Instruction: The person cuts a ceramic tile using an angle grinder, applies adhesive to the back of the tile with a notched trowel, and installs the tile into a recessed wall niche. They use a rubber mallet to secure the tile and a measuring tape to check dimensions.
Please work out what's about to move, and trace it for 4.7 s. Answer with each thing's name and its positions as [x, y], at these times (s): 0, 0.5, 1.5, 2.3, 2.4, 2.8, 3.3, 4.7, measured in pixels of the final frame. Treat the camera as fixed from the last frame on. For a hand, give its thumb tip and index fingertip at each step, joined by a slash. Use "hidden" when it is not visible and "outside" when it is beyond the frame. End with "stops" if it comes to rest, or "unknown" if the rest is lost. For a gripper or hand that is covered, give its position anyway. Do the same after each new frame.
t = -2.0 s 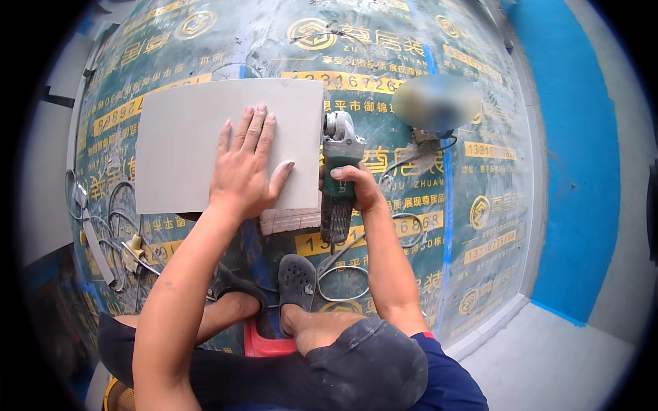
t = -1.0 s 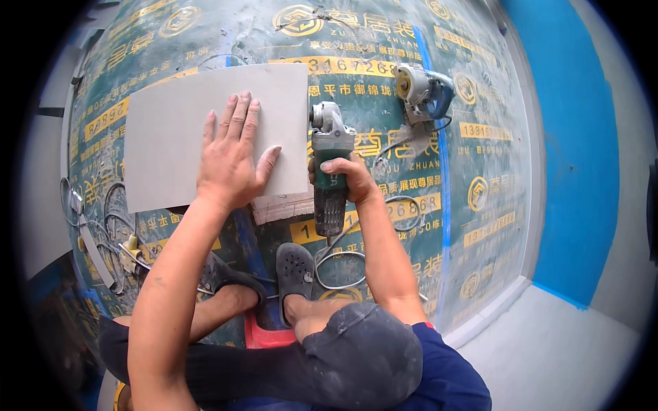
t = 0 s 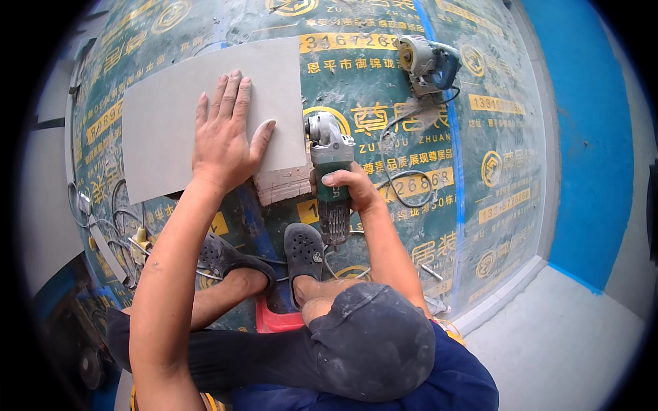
green angle grinder: [332, 177] [334, 182] [334, 188] [336, 199] [335, 196] [334, 184] [334, 172] [337, 188]
right hand: [330, 179]/[317, 166] [331, 186]/[318, 172] [333, 193]/[319, 181] [334, 207]/[322, 193] [334, 202]/[320, 189] [333, 188]/[319, 177] [332, 173]/[318, 164] [335, 191]/[322, 181]

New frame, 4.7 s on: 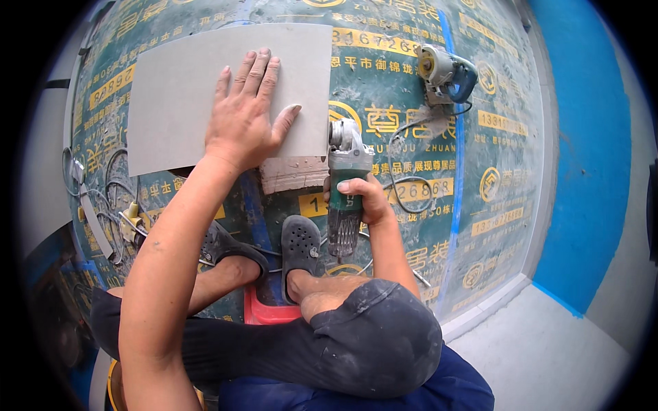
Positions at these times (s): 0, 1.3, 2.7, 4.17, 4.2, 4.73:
green angle grinder: [347, 184] [347, 152] [348, 125] [337, 193] stops
right hand: [345, 187]/[331, 175] [346, 151]/[333, 143] [346, 118]/[330, 121] [334, 190]/[323, 178] stops

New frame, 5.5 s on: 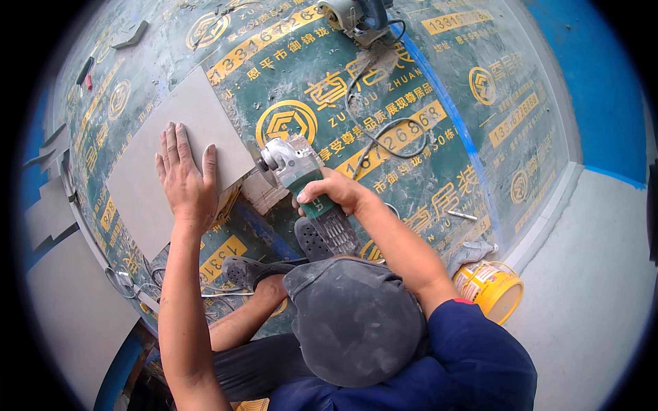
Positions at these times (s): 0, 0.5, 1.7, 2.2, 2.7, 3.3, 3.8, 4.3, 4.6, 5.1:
green angle grinder: [311, 194] [310, 193] [307, 173] [293, 146] [266, 103] [352, 136] [375, 165] [394, 164] [399, 207] [404, 216]
right hand: [304, 197]/[294, 189] [304, 195]/[295, 188] [293, 173]/[285, 162] [280, 144]/[273, 141] [256, 99]/[253, 108] [349, 130]/[337, 137] [380, 155]/[367, 151] [381, 170]/[383, 173] [394, 209]/[410, 204] [411, 169]/[416, 164]

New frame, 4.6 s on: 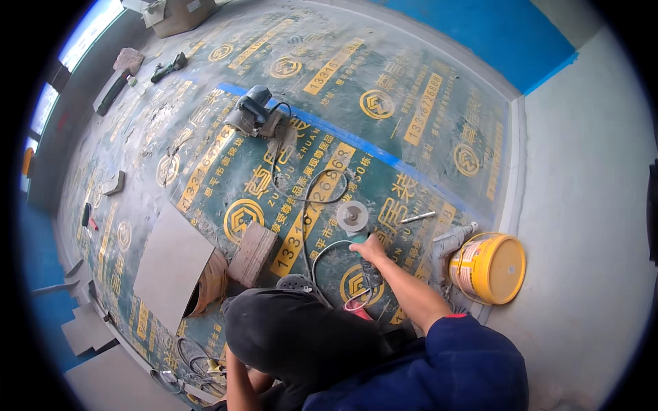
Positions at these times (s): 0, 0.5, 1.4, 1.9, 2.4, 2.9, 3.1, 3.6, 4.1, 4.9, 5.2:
green angle grinder: [361, 242] [356, 247] [340, 261] hidden hidden hidden hidden hidden hidden hidden hidden
light grey ceramic tile with ribbed back: [173, 265] [173, 265] [173, 265] [178, 265] [183, 261] [175, 382] outside outside hidden hidden hidden
left hand: [259, 321]/[252, 309] [221, 379]/[211, 372] [228, 394]/[210, 390] [245, 401]/[234, 395] [245, 390]/[254, 386] outside unknown
right hand: [352, 246]/[368, 235] [344, 208]/[352, 202] [254, 223]/[263, 221] [172, 264]/[154, 233] [180, 245]/[175, 225] [164, 372]/[164, 362] outside/[166, 407] outside unknown

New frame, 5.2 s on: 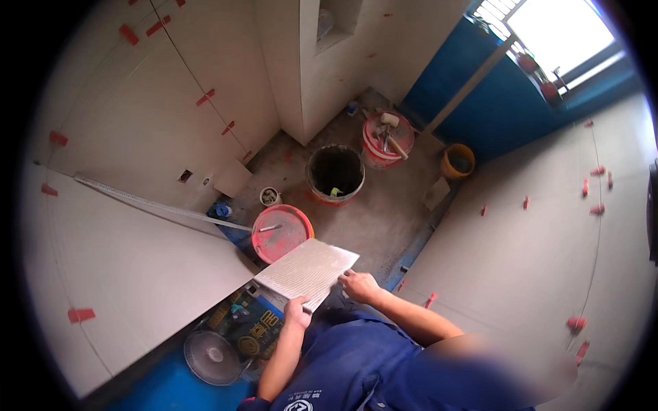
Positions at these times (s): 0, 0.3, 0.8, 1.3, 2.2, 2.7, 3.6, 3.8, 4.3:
light grey ceramic tile with ribbed back: [307, 272] [281, 246] [288, 240] [286, 234] [286, 233] [285, 236] [283, 237] [281, 236] [282, 232]
trowel with lime-green handle: [336, 191] [336, 191] [336, 191] [345, 189] [344, 172] [344, 178] [332, 178] [334, 175] [335, 182]
left hand: [307, 296]/[307, 286] [290, 280]/[284, 268] [305, 281]/[294, 277] [268, 267]/[263, 272] [261, 240]/[248, 244] [260, 245]/[249, 247] [259, 243]/[249, 246] [260, 241]/[249, 244] [259, 238]/[249, 243]
right hand: [344, 288]/[343, 281] [365, 242]/[366, 240] [347, 183]/[351, 182] [344, 192]/[346, 191] [355, 173]/[355, 173] [356, 184]/[357, 183] [340, 183]/[343, 183] [342, 179]/[345, 179] [351, 179]/[355, 176]

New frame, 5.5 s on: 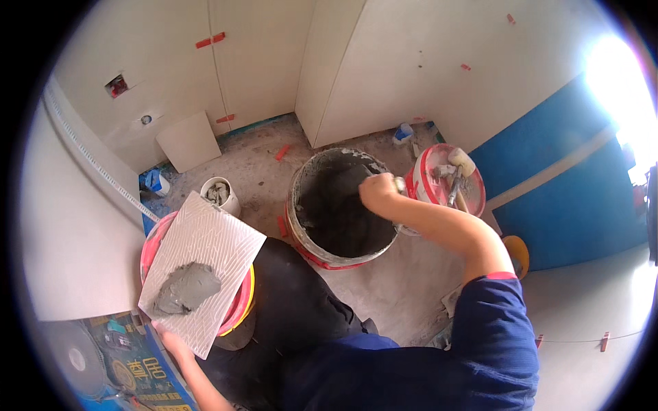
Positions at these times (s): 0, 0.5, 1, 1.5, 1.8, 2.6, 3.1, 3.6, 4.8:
trowel with lime-green handle: [387, 185] [342, 221] [344, 204] [253, 227] [241, 235] [219, 302] [228, 293] [231, 251] [249, 224]
left hand: [152, 320]/[158, 315] [151, 323]/[154, 320] [152, 322]/[159, 316] [159, 317]/[165, 306] [161, 314]/[168, 307] [161, 312]/[161, 300] stops
right hand: [369, 197]/[375, 192] [327, 207]/[329, 219] [346, 196]/[350, 214] [275, 274]/[286, 252] [266, 290]/[275, 259] [226, 316]/[249, 287] [228, 282]/[260, 299] [240, 266]/[259, 238] [255, 222]/[284, 229]

